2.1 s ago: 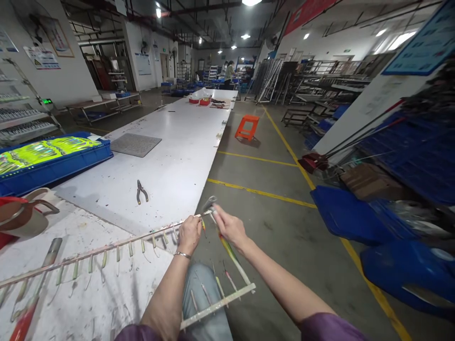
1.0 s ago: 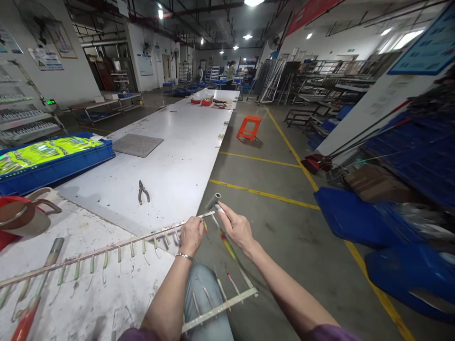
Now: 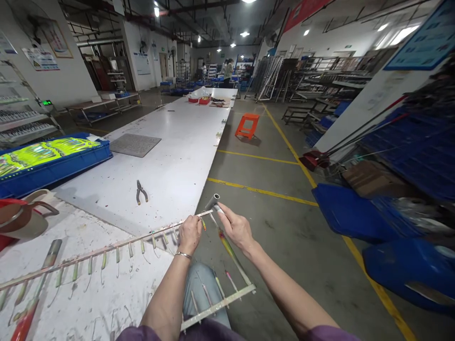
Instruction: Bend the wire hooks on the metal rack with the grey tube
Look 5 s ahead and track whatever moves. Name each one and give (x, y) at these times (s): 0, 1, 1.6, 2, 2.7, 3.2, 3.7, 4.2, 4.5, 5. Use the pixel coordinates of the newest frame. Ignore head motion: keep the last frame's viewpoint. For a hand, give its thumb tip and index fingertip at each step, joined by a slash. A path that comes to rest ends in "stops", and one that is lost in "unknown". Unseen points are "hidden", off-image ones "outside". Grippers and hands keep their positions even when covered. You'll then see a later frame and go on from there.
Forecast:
long metal rack with wire hooks: (119, 276) (119, 277) (119, 278) (117, 280) (128, 271) stops
T-shaped grey tube tool with white handle: (215, 207) (213, 205) (213, 211) (232, 227) (225, 210) (220, 199) (212, 212) (222, 200) (219, 204) (216, 206)
left hand: (197, 222)/(199, 223) (197, 222)/(199, 223) (198, 221)/(199, 224) (199, 226)/(204, 227) (203, 215)/(203, 217) stops
right hand: (218, 215)/(214, 206) (216, 214)/(212, 205) (217, 218)/(214, 212) (234, 230)/(228, 227) unknown

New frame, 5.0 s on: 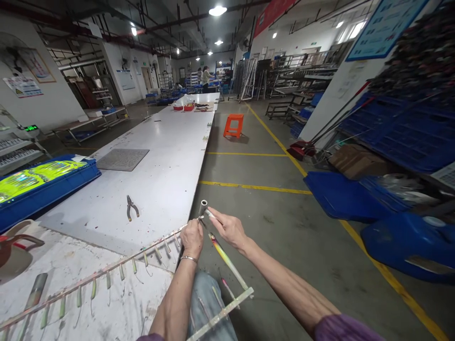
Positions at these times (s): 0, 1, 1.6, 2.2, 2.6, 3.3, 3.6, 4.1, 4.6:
T-shaped grey tube tool with white handle: (206, 212) (205, 212) (202, 219) (200, 220) (202, 217) (206, 212) (206, 212) (210, 212) (212, 208)

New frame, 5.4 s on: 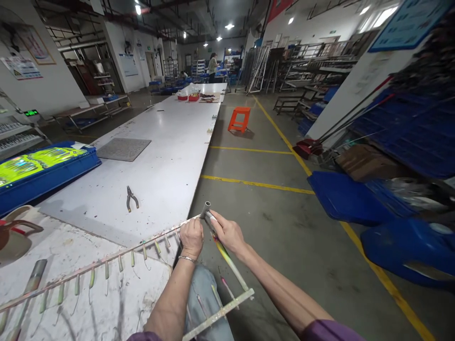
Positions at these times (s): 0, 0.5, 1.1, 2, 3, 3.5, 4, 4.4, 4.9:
long metal rack with wire hooks: (121, 285) (122, 283) (122, 284) (123, 286) outside outside outside outside outside
T-shaped grey tube tool with white handle: (208, 213) (221, 203) (214, 207) (215, 209) hidden hidden (220, 272) (188, 302) (182, 304)
left hand: (197, 221)/(199, 219) (197, 221)/(200, 219) (198, 222)/(201, 221) (199, 222)/(202, 221) (201, 227)/(202, 223) (190, 243)/(188, 249) outside outside outside
right hand: (215, 219)/(209, 211) (221, 213)/(217, 202) (218, 215)/(214, 207) (220, 216)/(216, 208) unknown

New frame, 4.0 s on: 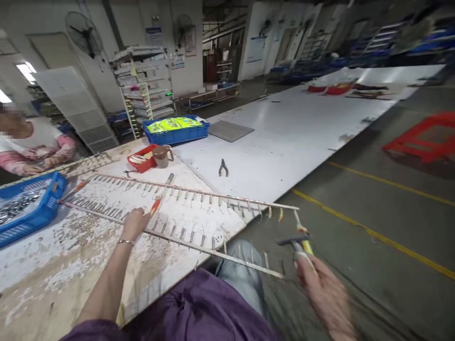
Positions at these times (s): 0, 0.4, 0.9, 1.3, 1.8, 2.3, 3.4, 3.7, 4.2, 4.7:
long metal rack with wire hooks: (164, 210) (160, 205) (163, 205) (165, 203) (172, 203) (176, 195) (172, 203) stops
T-shaped grey tube tool with white handle: (296, 246) (252, 246) (249, 243) (264, 229) (242, 214) (189, 213) stops
left hand: (147, 213)/(145, 218) (151, 215)/(145, 224) (146, 213)/(143, 223) (158, 213)/(153, 222) (167, 215)/(161, 225) (181, 202)/(179, 206) (257, 208)/(260, 202) (256, 209)/(258, 202) (247, 205)/(249, 204) (243, 205)/(250, 198)
right hand: (302, 257)/(292, 255) (257, 257)/(251, 245) (254, 255)/(252, 240) (268, 239)/(263, 228) (244, 221)/(242, 212) (208, 221)/(207, 213) (244, 170)/(245, 177) (244, 171)/(246, 174) (239, 171)/(241, 173) (238, 171)/(239, 173)

